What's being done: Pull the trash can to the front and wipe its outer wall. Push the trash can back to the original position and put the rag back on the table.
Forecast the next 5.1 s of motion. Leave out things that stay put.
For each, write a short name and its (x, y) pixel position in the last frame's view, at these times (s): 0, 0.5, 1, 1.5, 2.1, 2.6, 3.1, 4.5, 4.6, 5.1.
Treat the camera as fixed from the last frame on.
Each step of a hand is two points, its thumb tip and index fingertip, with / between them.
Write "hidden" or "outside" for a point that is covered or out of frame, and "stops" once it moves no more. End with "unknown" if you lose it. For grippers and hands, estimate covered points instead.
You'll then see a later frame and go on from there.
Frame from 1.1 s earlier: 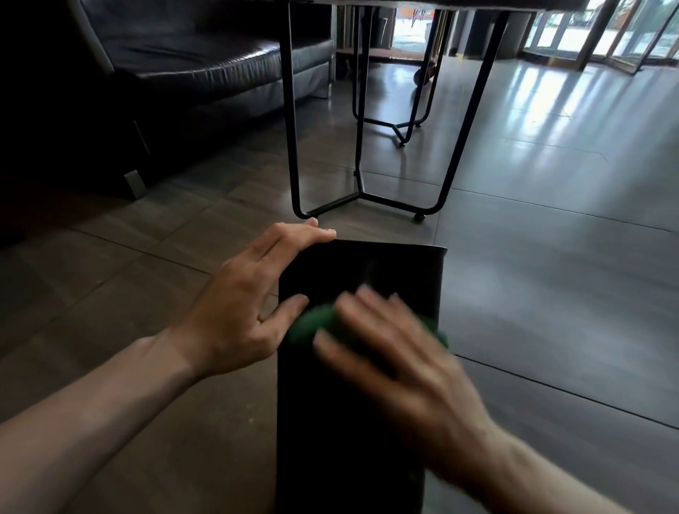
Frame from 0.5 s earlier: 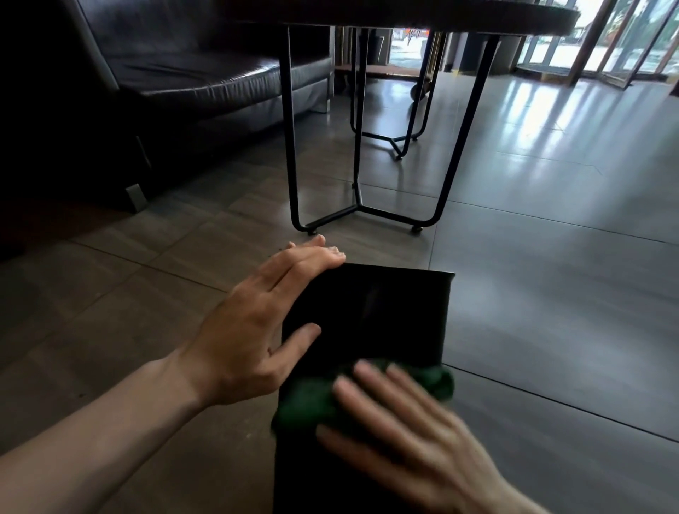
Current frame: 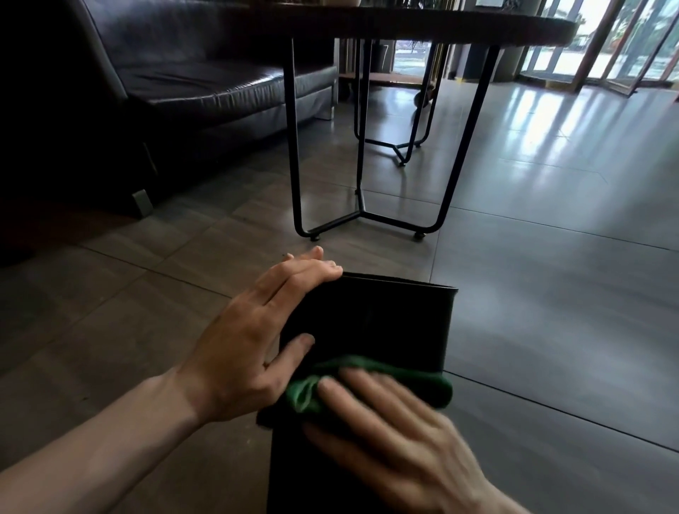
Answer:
black plastic trash can: (359, 397) (357, 401) (349, 399) (345, 395) (327, 401) (319, 404) (321, 386) (354, 293) (358, 290) (358, 277)
green cleaning rag: (361, 387) (359, 380) (362, 401) (389, 419) (432, 409) (424, 404) (473, 407) (447, 333) (444, 328) (437, 321)
left hand: (308, 333)/(336, 267) (309, 337)/(330, 270) (304, 338)/(318, 268) (308, 338)/(318, 267) (275, 345)/(290, 273) (265, 347)/(284, 281) (273, 344)/(277, 306) (270, 242)/(281, 237) (276, 239)/(287, 229) (282, 228)/(292, 219)
right hand: (344, 432)/(311, 409) (355, 424)/(323, 396) (368, 453)/(336, 425) (395, 490)/(370, 446) (437, 434)/(422, 386) (423, 392)/(416, 343) (450, 309)/(439, 348) (426, 278)/(419, 274) (427, 274)/(420, 271) (434, 239)/(427, 263)

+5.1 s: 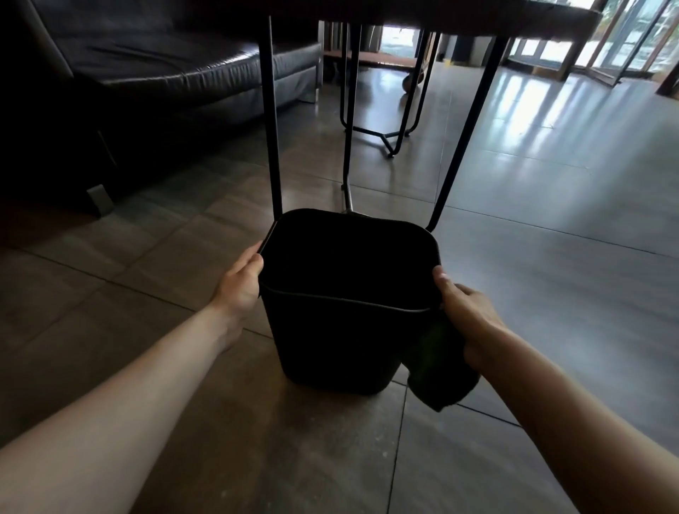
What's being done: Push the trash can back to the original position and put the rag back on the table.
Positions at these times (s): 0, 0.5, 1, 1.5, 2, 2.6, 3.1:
green cleaning rag: (438, 366) (536, 474) hidden hidden hidden outside outside
left hand: (257, 254)/(269, 240) (246, 272)/(231, 253) unknown
right hand: (435, 269)/(426, 294) (520, 439)/(512, 365) unknown

